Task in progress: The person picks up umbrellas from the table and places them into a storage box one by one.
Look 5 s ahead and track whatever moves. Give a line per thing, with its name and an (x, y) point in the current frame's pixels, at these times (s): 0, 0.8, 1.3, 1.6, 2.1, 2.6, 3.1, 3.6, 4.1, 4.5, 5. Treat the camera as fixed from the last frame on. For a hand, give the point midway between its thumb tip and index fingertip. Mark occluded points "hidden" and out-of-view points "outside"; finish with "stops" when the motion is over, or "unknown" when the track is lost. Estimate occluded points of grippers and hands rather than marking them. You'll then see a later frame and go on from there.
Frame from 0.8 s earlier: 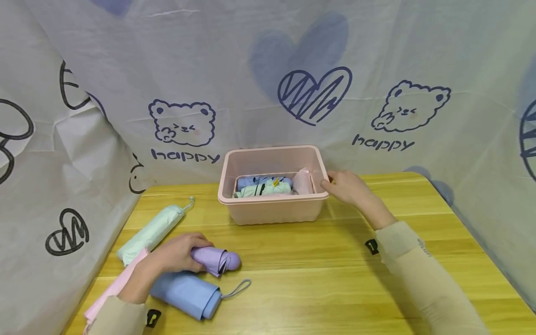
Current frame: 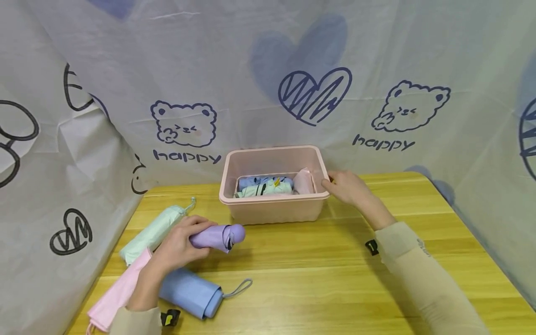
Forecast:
purple folded umbrella: (210, 237) (220, 201) (236, 180) (250, 172) (261, 157) (268, 156) (271, 167) (270, 173) (265, 171) stops
left hand: (213, 233) (222, 200) (237, 180) (248, 172) (258, 159) (267, 159) (269, 169) (267, 172) (267, 166) (266, 157) (247, 153)

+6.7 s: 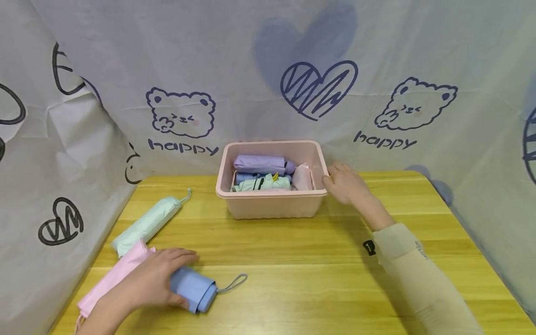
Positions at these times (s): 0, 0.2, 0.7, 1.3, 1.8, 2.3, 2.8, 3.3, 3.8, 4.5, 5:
plain blue folded umbrella: (183, 285) (183, 284) (183, 284) (189, 280) (200, 265) (209, 244) (220, 221) (242, 195) (265, 168) (284, 161) (298, 169)
left hand: (198, 274) (195, 282) (193, 281) (200, 276) (211, 261) (218, 240) (226, 219) (246, 195) (267, 173) (282, 166) (293, 176)

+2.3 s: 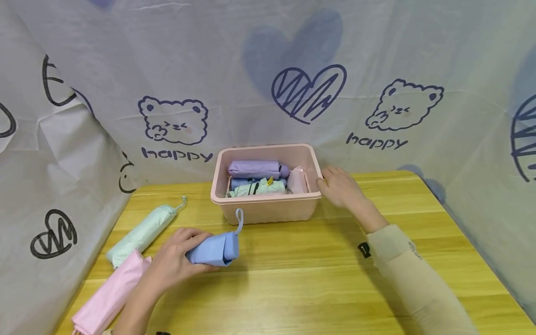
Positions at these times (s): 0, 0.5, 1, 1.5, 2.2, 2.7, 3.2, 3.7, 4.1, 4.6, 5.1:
plain blue folded umbrella: (204, 250) (214, 227) (235, 200) (258, 172) (278, 165) (292, 173) (298, 183) (297, 185) (297, 181) (294, 176) (294, 176)
left hand: (214, 246) (222, 225) (240, 200) (261, 177) (276, 170) (287, 179) (296, 190) (295, 187) (298, 183) (292, 159) (240, 151)

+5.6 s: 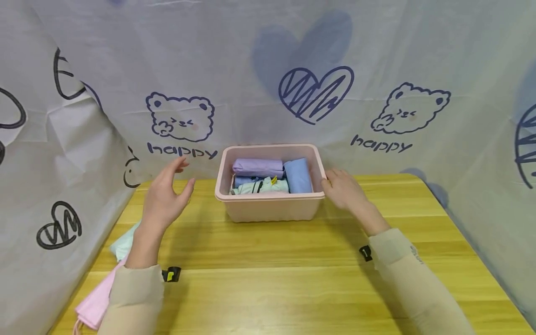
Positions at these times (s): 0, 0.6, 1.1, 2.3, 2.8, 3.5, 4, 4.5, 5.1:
plain mint green folded umbrella: (127, 242) (127, 242) (146, 231) (147, 229) (147, 219) (157, 199) (167, 184) (188, 165) (228, 155)
left hand: (192, 169) (165, 195) (155, 212) (155, 218) (155, 210) (160, 191) (170, 180) (192, 163) (231, 155)

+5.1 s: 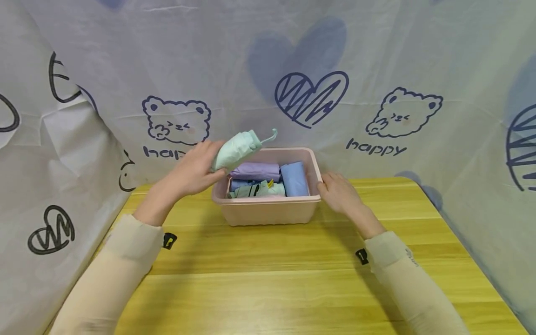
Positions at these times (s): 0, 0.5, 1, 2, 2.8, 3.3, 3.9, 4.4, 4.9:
plain mint green folded umbrella: (224, 158) (250, 168) (257, 185) stops
pink folded umbrella: (122, 286) (122, 286) (122, 286) (122, 286) (122, 286) (122, 286) (122, 286) (132, 276) (132, 277)
left hand: (227, 158) (252, 166) (259, 183) (261, 184) (232, 175) (191, 198) (159, 239) (148, 252) (138, 262)

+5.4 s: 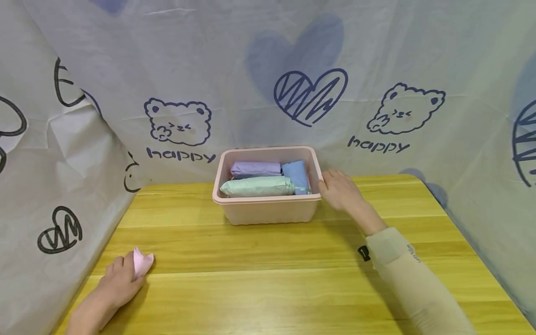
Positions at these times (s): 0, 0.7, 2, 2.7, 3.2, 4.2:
pink folded umbrella: (134, 271) (145, 256) (222, 168) (265, 151) (269, 162) (268, 172)
left hand: (144, 259) (160, 233) (234, 161) (273, 154) (276, 166) (272, 170)

